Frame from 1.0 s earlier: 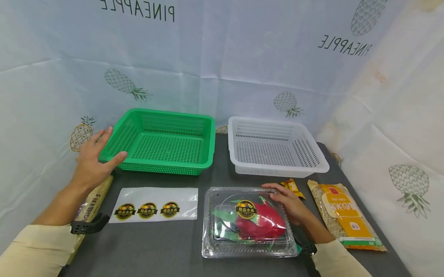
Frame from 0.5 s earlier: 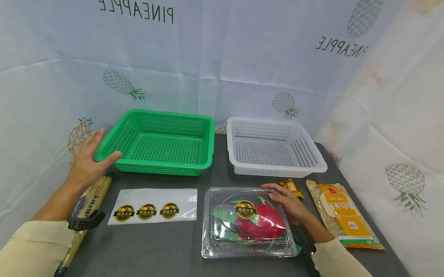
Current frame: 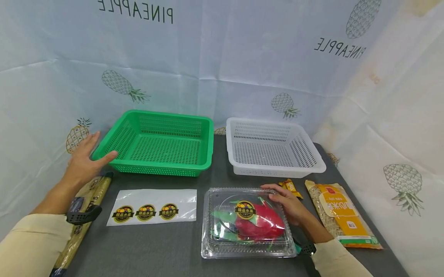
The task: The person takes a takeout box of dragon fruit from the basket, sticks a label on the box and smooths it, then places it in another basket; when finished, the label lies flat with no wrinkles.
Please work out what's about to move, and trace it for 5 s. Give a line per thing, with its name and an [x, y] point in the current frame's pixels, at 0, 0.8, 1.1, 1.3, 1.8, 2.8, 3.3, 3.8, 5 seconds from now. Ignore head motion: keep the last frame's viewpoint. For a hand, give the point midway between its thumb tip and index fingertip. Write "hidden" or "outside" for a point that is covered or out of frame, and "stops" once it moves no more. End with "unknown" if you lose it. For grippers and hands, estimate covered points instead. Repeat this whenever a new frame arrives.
clear plastic takeout box of dragon fruit: [248, 222] [247, 221] [249, 217] [251, 211] [247, 193] [222, 151] [203, 140] [187, 134] [168, 145]
left hand: [101, 142] [106, 149] stops
right hand: [267, 194] [267, 193] [271, 190] [275, 184] [274, 163] [247, 124] [229, 114] [212, 111] [187, 125]

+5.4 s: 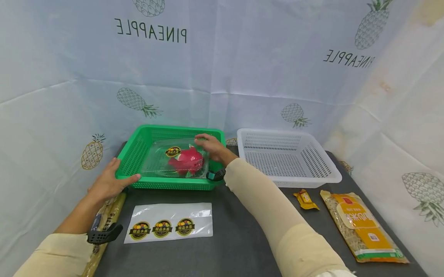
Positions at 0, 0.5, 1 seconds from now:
clear plastic takeout box of dragon fruit: [176, 158] [167, 159] [165, 159]
right hand: [193, 139] [182, 143] [178, 146]

